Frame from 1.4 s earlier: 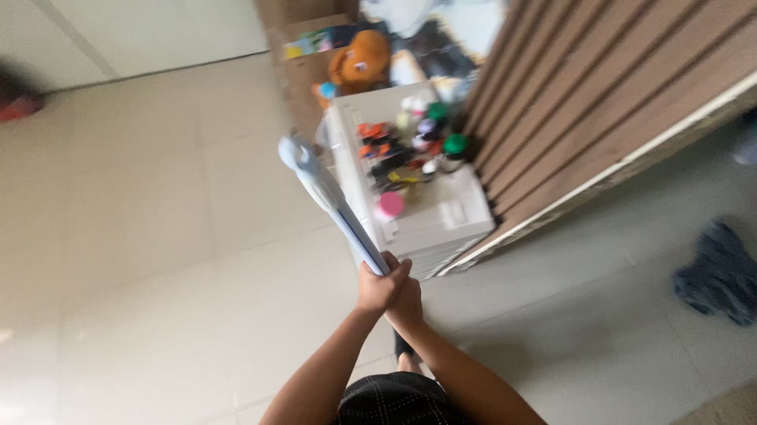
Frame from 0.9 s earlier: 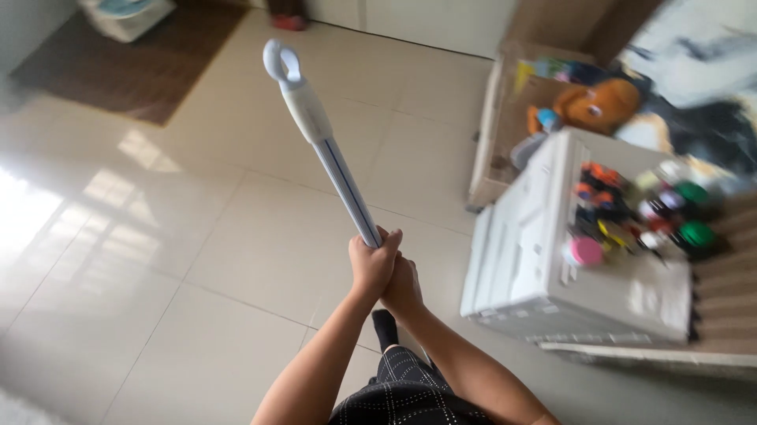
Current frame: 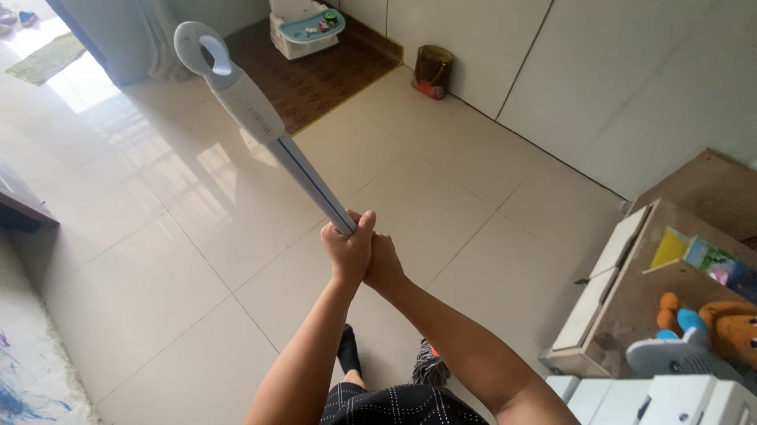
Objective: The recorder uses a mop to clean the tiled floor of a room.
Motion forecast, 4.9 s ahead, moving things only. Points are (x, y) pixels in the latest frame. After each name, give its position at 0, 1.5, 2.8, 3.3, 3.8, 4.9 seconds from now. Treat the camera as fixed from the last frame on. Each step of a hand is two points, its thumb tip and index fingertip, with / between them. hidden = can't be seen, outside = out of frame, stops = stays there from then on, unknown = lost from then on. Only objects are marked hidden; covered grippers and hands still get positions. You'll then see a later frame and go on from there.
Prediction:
left hand: (369, 214)/(368, 229) outside/(260, 5) (254, 3)/(261, 5) (256, 2)/(241, 5) (257, 20)/(238, 25) (242, 11)/(258, 19)
right hand: (345, 247)/(356, 241) (254, 52)/(254, 46) (254, 24)/(253, 32) (244, 43)/(240, 47) (247, 45)/(244, 47) (250, 59)/(252, 61)

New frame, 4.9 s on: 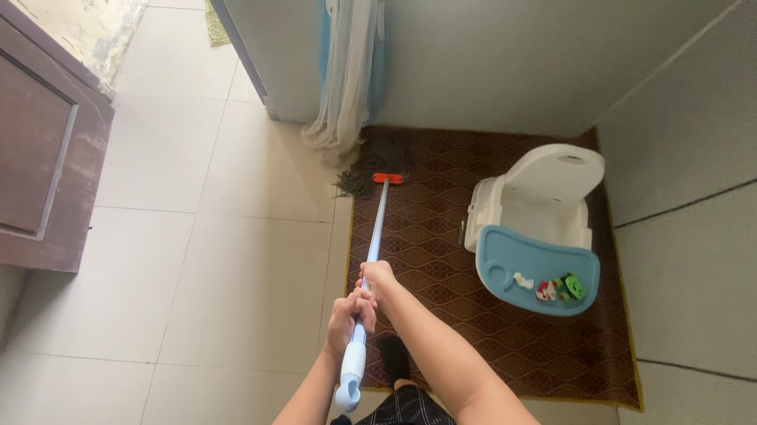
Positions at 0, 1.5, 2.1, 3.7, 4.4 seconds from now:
left hand: (352, 294)/(365, 327) outside (248, 259)/(271, 271) outside (183, 377)/(215, 378)
right hand: (361, 263)/(360, 267) outside (278, 242)/(285, 234) outside (223, 333)/(236, 323)

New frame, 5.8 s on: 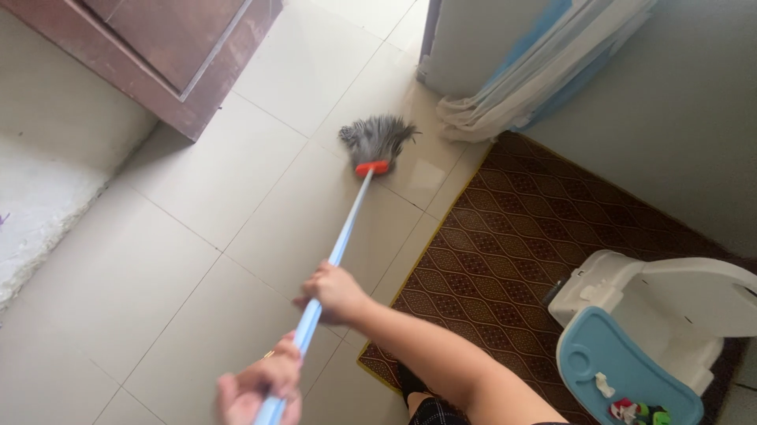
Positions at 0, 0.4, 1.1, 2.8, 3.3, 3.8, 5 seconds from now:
left hand: (219, 377)/(278, 394) (218, 411)/outside (391, 276)/(393, 310) unknown
right hand: (299, 305)/(318, 303) (329, 351)/(342, 349) (407, 242)/(417, 254) (275, 197)/(287, 204) (219, 169)/(238, 165) (278, 213)/(284, 209) (197, 357)/(211, 350)

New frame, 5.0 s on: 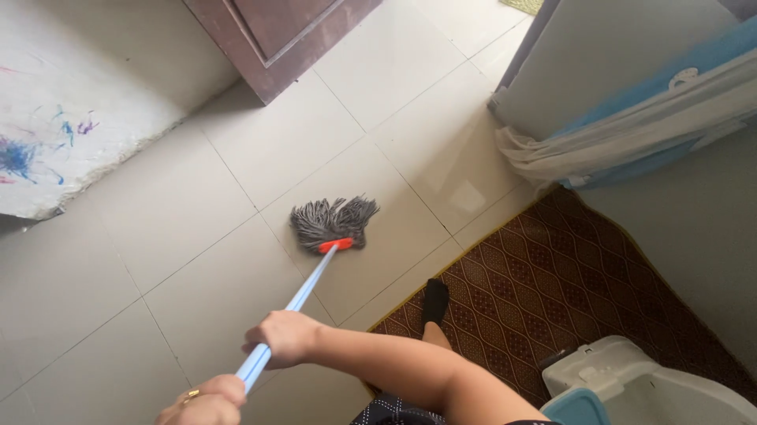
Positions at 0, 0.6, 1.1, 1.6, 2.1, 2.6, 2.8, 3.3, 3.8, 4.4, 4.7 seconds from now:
left hand: (234, 412)/outside (377, 289)/(363, 249) (254, 356)/(270, 333) (223, 390)/(220, 409) (281, 242)/(298, 269) (218, 140)/(236, 187) (163, 61)/(170, 127) (142, 16)/(133, 88) (238, 127)/(232, 139) (245, 156)/(206, 190) (314, 325)/(273, 342)
right hand: (250, 361)/(261, 354) (365, 252)/(374, 247) (277, 323)/(296, 316) (250, 337)/(273, 331) (311, 203)/(325, 206) (287, 149)/(301, 159) (263, 131)/(280, 151) (286, 150)/(285, 171) (310, 106)/(318, 123) (298, 237)/(294, 251) (331, 341)/(323, 355)

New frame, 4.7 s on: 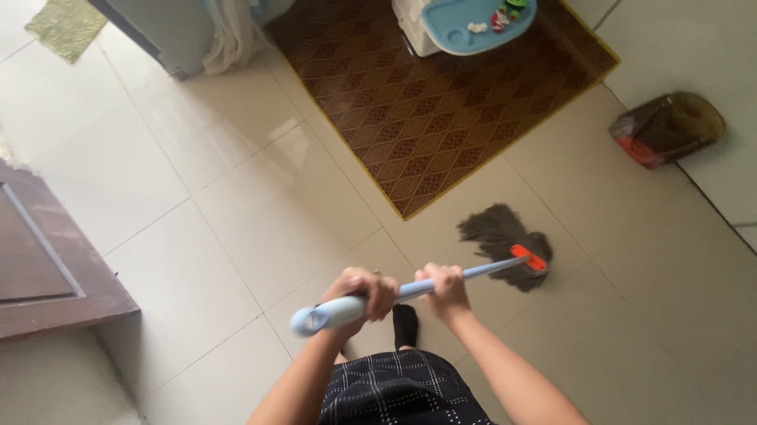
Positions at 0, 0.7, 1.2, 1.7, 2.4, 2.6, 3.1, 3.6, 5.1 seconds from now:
left hand: (356, 279)/(368, 317) outside (268, 342)/(278, 346) (179, 317)/(172, 323) (70, 254)/(134, 273) (88, 273)/(158, 289) (71, 273)/(146, 293) (115, 225)/(163, 243) (288, 413)/(301, 423)
right hand: (417, 271)/(427, 281) (344, 322)/(357, 337) (259, 265)/(270, 260) (174, 260)/(188, 260) (192, 220)/(207, 221) (202, 233)/(218, 234) (199, 230)/(214, 231) (220, 198)/(233, 199) (328, 313)/(336, 315)

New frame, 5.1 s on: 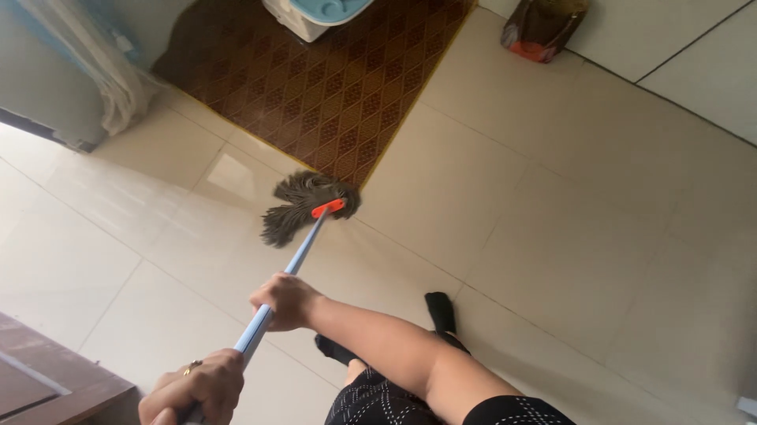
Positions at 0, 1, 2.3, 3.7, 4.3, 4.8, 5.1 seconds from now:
left hand: (158, 395)/(206, 412) (522, 323)/(507, 348) (470, 253)/(470, 264) (525, 58)/(527, 74) (447, 146)/(456, 147) (461, 212)/(466, 213) (496, 153)/(498, 159)
right hand: (256, 313)/(266, 311) (486, 254)/(497, 268) (436, 247)/(441, 238) (481, 74)/(493, 74) (447, 174)/(442, 153) (440, 244)/(440, 237) (429, 177)/(434, 195)

